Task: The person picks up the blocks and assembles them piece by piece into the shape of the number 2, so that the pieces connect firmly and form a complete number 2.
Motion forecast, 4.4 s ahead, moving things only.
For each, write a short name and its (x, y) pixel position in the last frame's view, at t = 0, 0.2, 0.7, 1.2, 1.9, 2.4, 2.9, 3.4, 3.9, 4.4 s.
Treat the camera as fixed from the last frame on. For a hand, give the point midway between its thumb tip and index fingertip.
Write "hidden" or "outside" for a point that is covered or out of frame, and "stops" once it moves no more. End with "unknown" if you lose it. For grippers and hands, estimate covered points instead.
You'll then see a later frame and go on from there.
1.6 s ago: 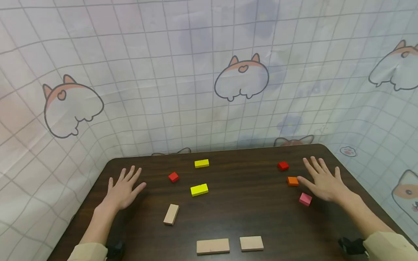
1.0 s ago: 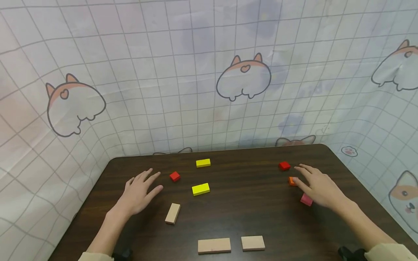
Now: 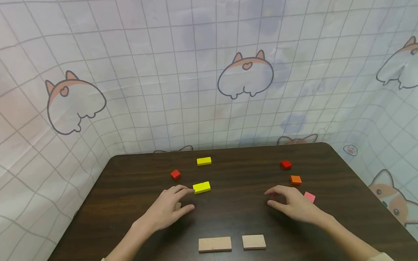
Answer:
short plain wooden block: (254, 242) (254, 242) (254, 242) (254, 242) (253, 242) (250, 232) (241, 221) (237, 221) stops
left hand: (194, 197) (201, 204) (212, 226) (214, 236) (214, 243) stops
right hand: (263, 196) (258, 203) (248, 226) (245, 235) (245, 239) (243, 230) (234, 219) (230, 219) stops

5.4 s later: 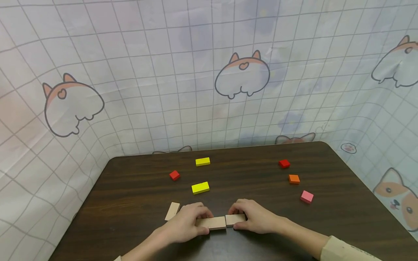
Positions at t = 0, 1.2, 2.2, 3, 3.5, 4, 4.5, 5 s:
left hand: (211, 222) (212, 219) (212, 218) (212, 219) (210, 212) (192, 203) (181, 201) (176, 206)

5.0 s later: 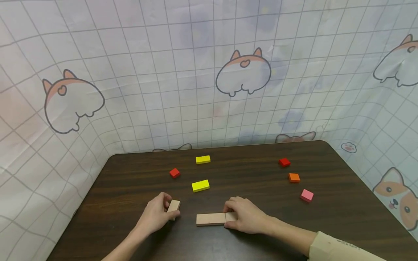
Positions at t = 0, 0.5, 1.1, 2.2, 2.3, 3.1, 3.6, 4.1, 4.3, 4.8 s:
short plain wooden block: (173, 208) (173, 208) (175, 207) (199, 200) (200, 200) (209, 201) stops
left hand: (176, 203) (176, 205) (177, 204) (200, 197) (202, 197) (211, 200) (211, 202) stops

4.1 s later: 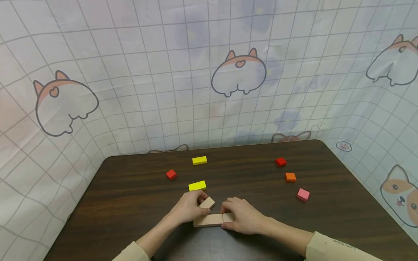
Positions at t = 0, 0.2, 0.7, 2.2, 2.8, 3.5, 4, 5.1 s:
left hand: (209, 202) (209, 202) (207, 204) (204, 210) unknown
right hand: (220, 218) (221, 218) (220, 218) (219, 213) (216, 191) (203, 182) (200, 183) (207, 182)

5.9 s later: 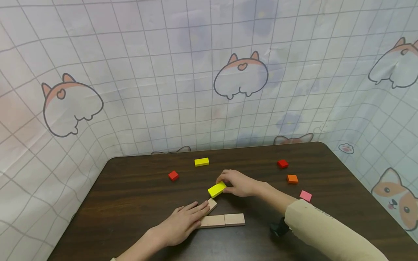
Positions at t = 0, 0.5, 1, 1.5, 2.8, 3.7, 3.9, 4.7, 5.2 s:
right hand: (219, 185) (222, 188) (222, 188) (221, 189) (220, 191) (237, 188) (244, 185) (281, 180) (296, 188)

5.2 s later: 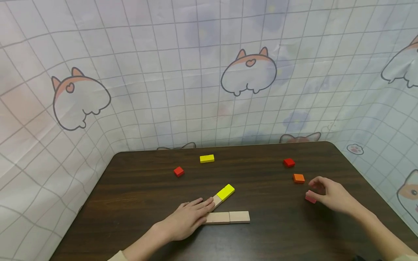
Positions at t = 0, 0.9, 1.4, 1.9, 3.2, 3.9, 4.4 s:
small pink square block: (311, 198) (313, 196) (309, 193) (300, 186) (269, 174) (255, 173) (246, 176)
right hand: (302, 188) (305, 195) (302, 192) (292, 185) (265, 173) (252, 172) (243, 175)

